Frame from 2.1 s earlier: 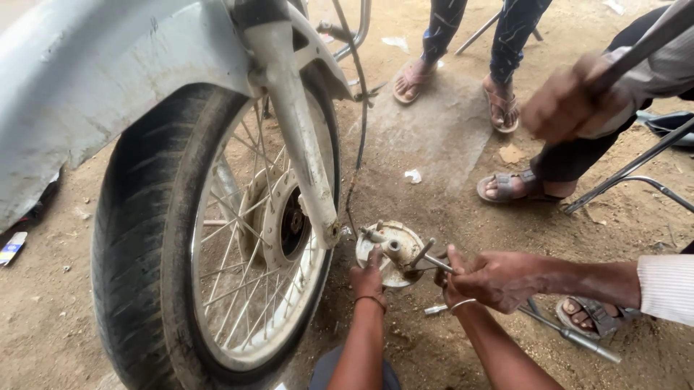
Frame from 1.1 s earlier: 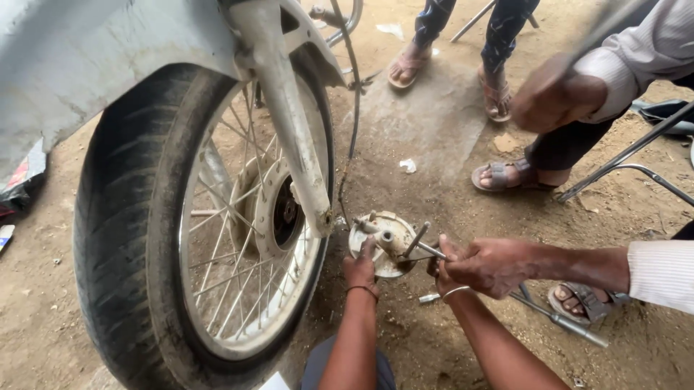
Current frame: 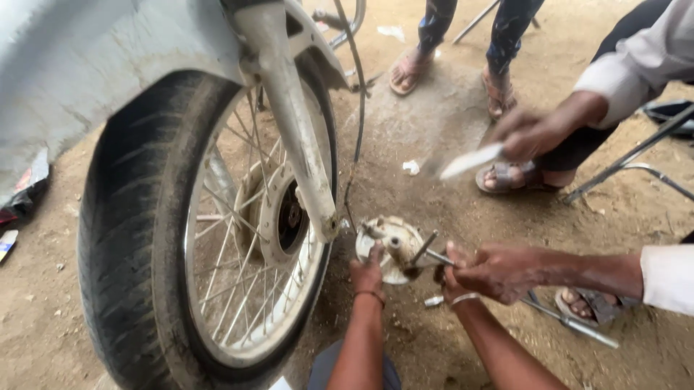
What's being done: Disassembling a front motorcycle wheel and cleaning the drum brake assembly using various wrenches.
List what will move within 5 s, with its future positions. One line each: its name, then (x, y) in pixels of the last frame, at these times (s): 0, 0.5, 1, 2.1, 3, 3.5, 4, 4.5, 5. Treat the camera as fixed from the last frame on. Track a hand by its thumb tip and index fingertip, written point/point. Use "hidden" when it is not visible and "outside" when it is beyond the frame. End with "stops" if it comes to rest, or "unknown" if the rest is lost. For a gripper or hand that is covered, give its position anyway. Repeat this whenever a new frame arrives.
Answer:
round metal drum brake plate: (389, 249) (390, 250) (389, 251) (393, 251) (391, 249) (393, 253) (389, 255) (368, 265) (369, 272)
small dark brake lever arm: (437, 275) (438, 274) (437, 275) (441, 278) (440, 276) (441, 280) (439, 267) (463, 272) (462, 287)
left hand: (376, 238)/(370, 253) (380, 242)/(378, 254) (379, 241)/(377, 248) (383, 243)/(363, 256) (380, 241)/(379, 248) (385, 247)/(381, 253) (380, 249)/(380, 255) (364, 255)/(351, 270) (365, 257)/(359, 264)
right hand: (452, 243)/(446, 257) (453, 245)/(447, 259) (451, 244)/(443, 257) (456, 254)/(450, 268) (460, 256)/(451, 268) (460, 254)/(450, 265) (460, 238)/(448, 250) (444, 251)/(451, 268) (457, 253)/(452, 274)

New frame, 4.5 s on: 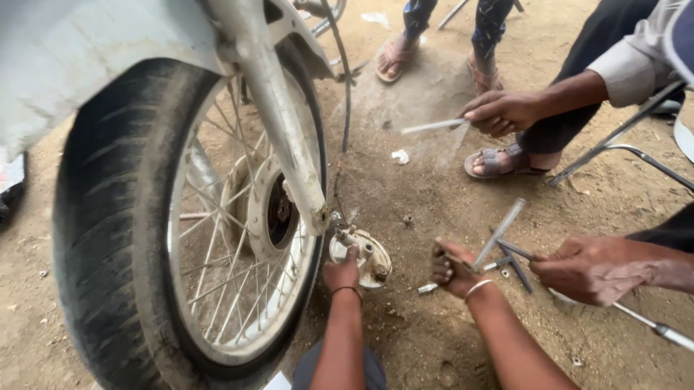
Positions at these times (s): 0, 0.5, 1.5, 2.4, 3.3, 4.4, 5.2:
round metal drum brake plate: (361, 258) (363, 264) (367, 255) (370, 252) (384, 251) stops
small dark brake lever arm: (453, 260) (453, 274) hidden (416, 267) hidden hidden hidden
left hand: (357, 248)/(345, 263) (358, 250)/(353, 257) (346, 245)/(349, 248) (354, 243)/(359, 253) (368, 243)/(367, 249) stops
right hand: (434, 240)/(441, 256) (447, 242)/(442, 262) (378, 292)/(378, 274) (406, 273)/(404, 260) (397, 282)/(393, 284) (396, 287)/(393, 288) (397, 288)/(393, 287)

